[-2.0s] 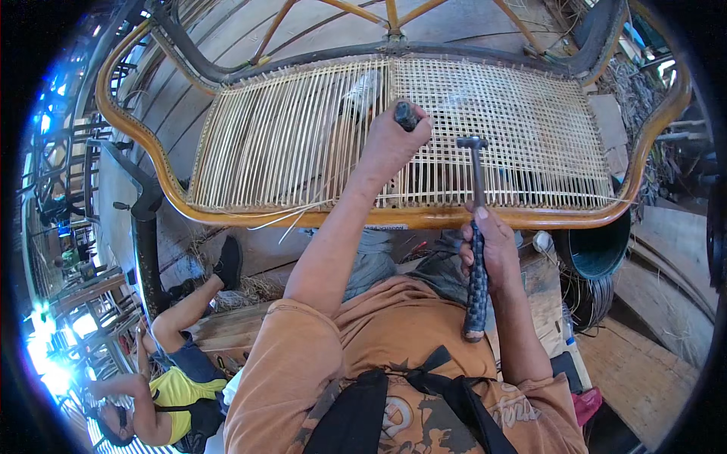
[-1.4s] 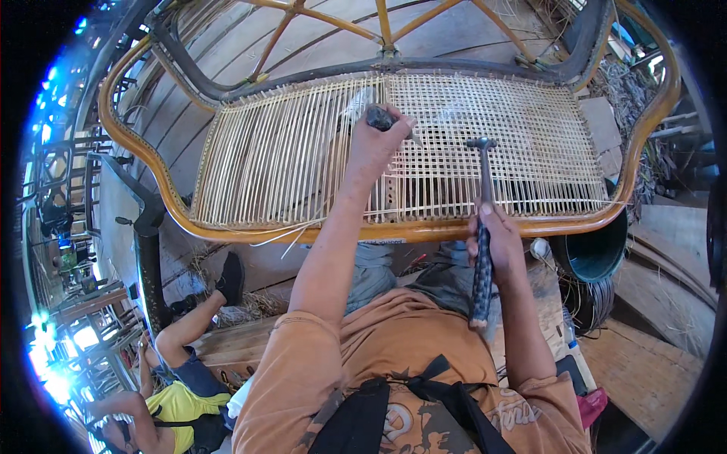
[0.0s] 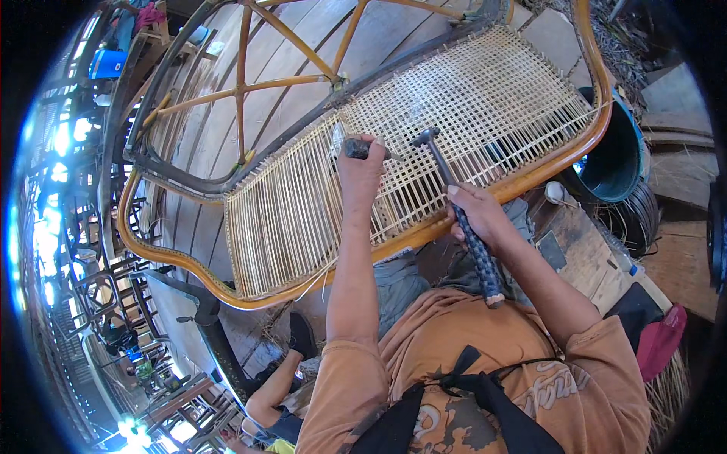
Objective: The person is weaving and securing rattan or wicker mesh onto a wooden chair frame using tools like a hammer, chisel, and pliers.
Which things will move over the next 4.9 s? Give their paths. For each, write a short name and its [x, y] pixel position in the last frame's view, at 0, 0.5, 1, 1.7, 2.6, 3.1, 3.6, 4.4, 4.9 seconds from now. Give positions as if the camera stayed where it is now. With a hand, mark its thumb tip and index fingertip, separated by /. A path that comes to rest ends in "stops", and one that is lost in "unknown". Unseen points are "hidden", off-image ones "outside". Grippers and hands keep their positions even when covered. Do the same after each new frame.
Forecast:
hammer with black wrapped handle: [458, 212] [472, 212] [475, 222] [477, 228] [478, 224] [486, 217] [488, 222] stops
awl-like chisel with dark taped handle: [369, 151] [374, 148] [375, 155] [377, 158] [384, 152] stops
left hand: [382, 140]/[376, 142] [389, 142]/[382, 145] [392, 146]/[385, 150] [394, 152]/[387, 154] [400, 146]/[393, 150] [405, 144]/[400, 149] [402, 141]/[396, 145] [401, 148]/[395, 149] [401, 147]/[396, 148]
right hand: [450, 190]/[447, 203] [463, 186]/[456, 196] [467, 196]/[455, 203] [468, 202]/[460, 207] [469, 196]/[464, 209] [480, 190]/[469, 195] [478, 196]/[475, 210] [477, 201]/[473, 210] [475, 201]/[473, 213]

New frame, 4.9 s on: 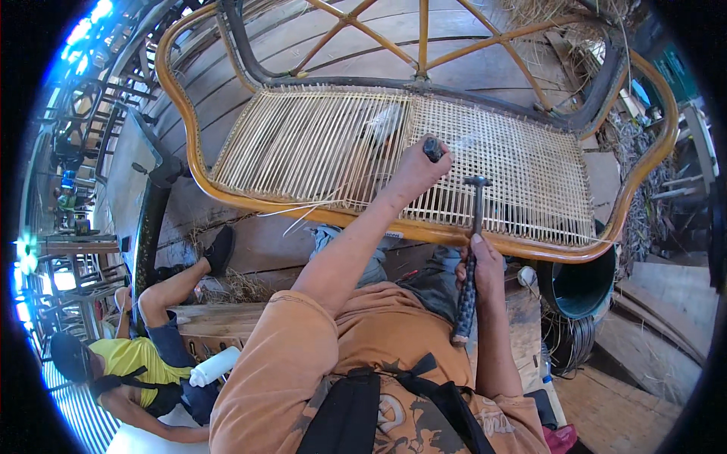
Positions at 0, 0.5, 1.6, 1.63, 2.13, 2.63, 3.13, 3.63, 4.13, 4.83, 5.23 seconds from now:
hammer with black wrapped handle: [471, 259] [482, 259] [479, 251] [479, 251] [477, 252] [496, 254] [492, 252] [496, 248] [494, 252] [491, 255] [489, 257]
awl-like chisel with dark taped handle: [434, 151] [433, 150] [444, 148] [444, 148] [447, 153] [462, 153] [472, 155] [474, 151] [463, 152] [465, 160] [461, 163]
left hand: [451, 157]/[444, 155] [452, 156]/[445, 153] [462, 153]/[454, 151] [463, 153]/[455, 151] [466, 158]/[458, 155] [482, 157]/[473, 155] [489, 161]/[480, 157] [492, 158]/[484, 155] [482, 157]/[474, 154] [483, 163]/[475, 161] [480, 167]/[471, 164]
right hand: [476, 235]/[467, 243] [487, 237]/[479, 248] [484, 229]/[475, 239] [485, 229]/[475, 238] [482, 232]/[472, 236] [505, 234]/[493, 241] [502, 230]/[491, 235] [506, 225]/[496, 235] [502, 229]/[492, 238] [498, 230]/[489, 239] [497, 234]/[486, 239]

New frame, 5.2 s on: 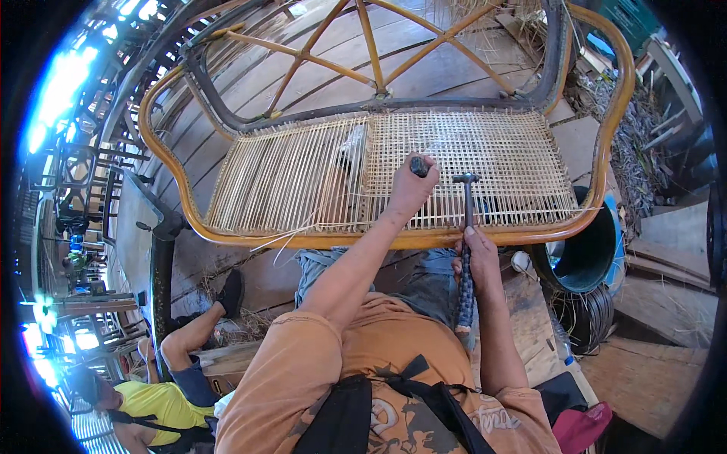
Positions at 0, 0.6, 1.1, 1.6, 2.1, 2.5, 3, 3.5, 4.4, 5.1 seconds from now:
hammer with black wrapped handle: [467, 251] [462, 259] [467, 250] [461, 245] [461, 242] [519, 303] [518, 340] hidden hidden hidden
awl-like chisel with dark taped handle: [420, 168] [423, 171] [406, 161] [409, 157] [430, 170] [472, 271] [456, 256] [468, 271] [376, 203] [307, 186]
left hand: [438, 167]/[431, 166] [439, 170]/[431, 170] [423, 156]/[416, 157] [427, 154]/[420, 155] [443, 168]/[438, 164] [475, 281]/[481, 269] [456, 273]/[464, 246] [467, 279]/[477, 251] [392, 203]/[382, 186] [324, 178]/[322, 176]
right hand: [469, 227]/[461, 234] [464, 234]/[455, 237] [470, 228]/[462, 236] [462, 221]/[455, 233] [464, 218]/[458, 231] [510, 304]/[513, 303] [509, 348]/[514, 348] [500, 234]/[496, 233] [476, 269]/[485, 246] [525, 295]/[530, 283]

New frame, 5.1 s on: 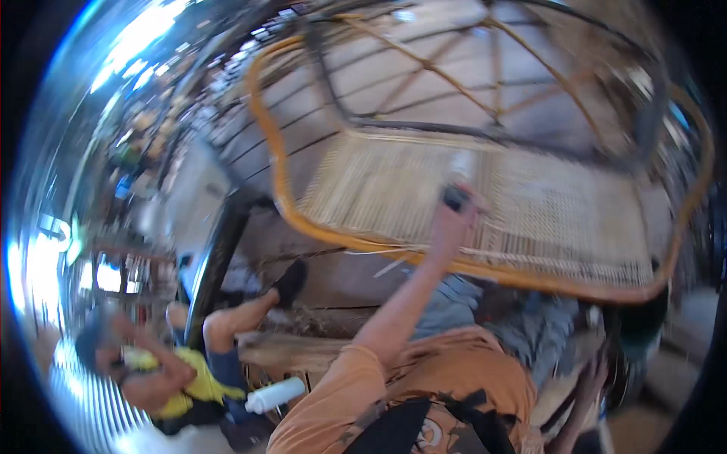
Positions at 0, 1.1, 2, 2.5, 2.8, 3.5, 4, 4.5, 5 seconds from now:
hammer with black wrapped handle: hidden [526, 287] [534, 286] [541, 290] [540, 295] [542, 299] [540, 305] [545, 303] [541, 299]
awl-like chisel with dark taped handle: [458, 200] [507, 189] [511, 186] [510, 188] [514, 189] [513, 195] [513, 199] [515, 194] [514, 189]
left hand: [481, 198]/[474, 195] [520, 197]/[506, 193] [521, 196]/[513, 195] [523, 192]/[519, 188] [527, 200]/[521, 198] [528, 204]/[521, 203] [528, 210]/[519, 206] [528, 200]/[522, 200] [529, 194]/[521, 196]
right hand: [597, 356]/[603, 346] [531, 268]/[522, 279] [545, 260]/[534, 270] [548, 269]/[538, 276] [547, 274]/[535, 283] [552, 277]/[542, 282] [548, 284]/[538, 289] [553, 283]/[544, 289] [549, 281]/[540, 277]

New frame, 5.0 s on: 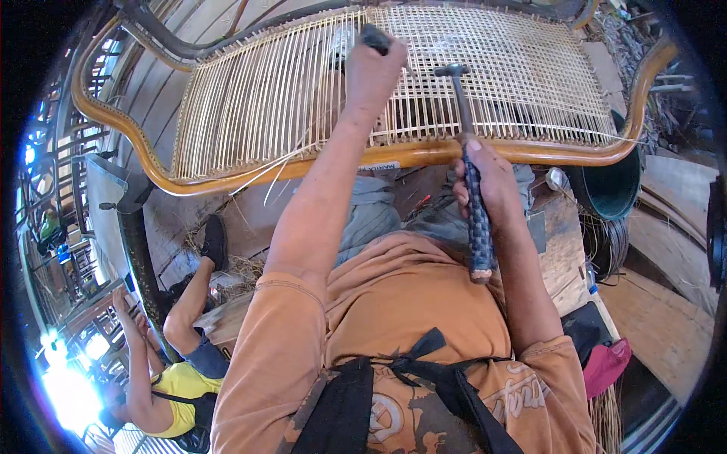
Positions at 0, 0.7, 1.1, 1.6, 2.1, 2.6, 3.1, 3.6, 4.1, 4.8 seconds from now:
hammer with black wrapped handle: [470, 168] [474, 143] [469, 124] [466, 129] [456, 132] [463, 139] [455, 144] [448, 150] [468, 144] [440, 124]
awl-like chisel with dark taped handle: [381, 43] [374, 24] [387, 26] [376, 32] [372, 34] [374, 37] [374, 43] [374, 45] [366, 32] [380, 30]
left hand: [403, 43]/[395, 49] [392, 18]/[385, 23] [408, 28]/[396, 32] [396, 27]/[386, 32] [393, 29]/[385, 33] [391, 32]/[384, 39] [394, 37]/[386, 41] [392, 37]/[384, 43] [387, 27]/[380, 33] [395, 27]/[387, 31]
right hand: [473, 142]/[458, 140] [473, 123]/[460, 124] [470, 101]/[458, 100] [466, 111]/[456, 114] [457, 113]/[446, 122] [464, 123]/[453, 130] [454, 132]/[443, 135] [449, 138]/[438, 141] [466, 131]/[455, 131] [438, 101]/[429, 107]

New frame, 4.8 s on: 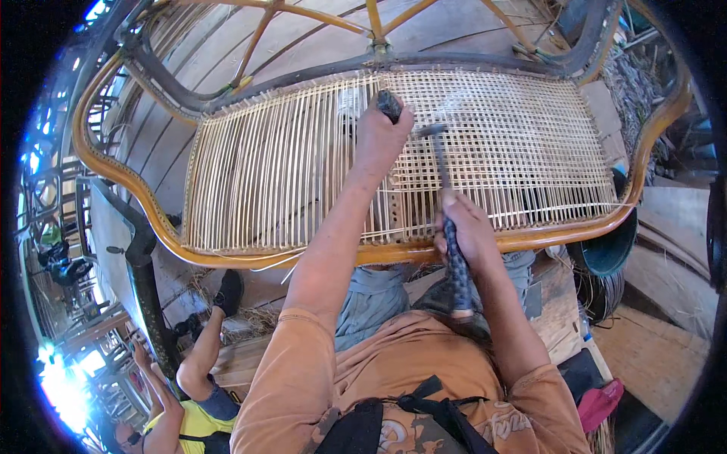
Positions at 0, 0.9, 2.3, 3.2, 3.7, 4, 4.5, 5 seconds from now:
hammer with black wrapped handle: [449, 220] [470, 242] [449, 255] [453, 258] [461, 257] [454, 258] [463, 265] [456, 269]
awl-like chisel with dark taped handle: [392, 110] [377, 132] [377, 140] [381, 139] [375, 143] [386, 143] [386, 151] [369, 153]
left hand: [408, 108]/[399, 112] [397, 126]/[389, 131] [406, 137]/[397, 132] [401, 139]/[392, 137] [392, 139]/[387, 142] [405, 142]/[396, 142] [407, 149]/[398, 149] [397, 149]/[388, 149]
right hand: [448, 198]/[439, 201] [472, 224]/[463, 234] [448, 236]/[438, 245] [455, 241]/[443, 240] [461, 240]/[448, 236] [454, 238]/[439, 236] [468, 246]/[453, 243] [459, 251]/[444, 248]

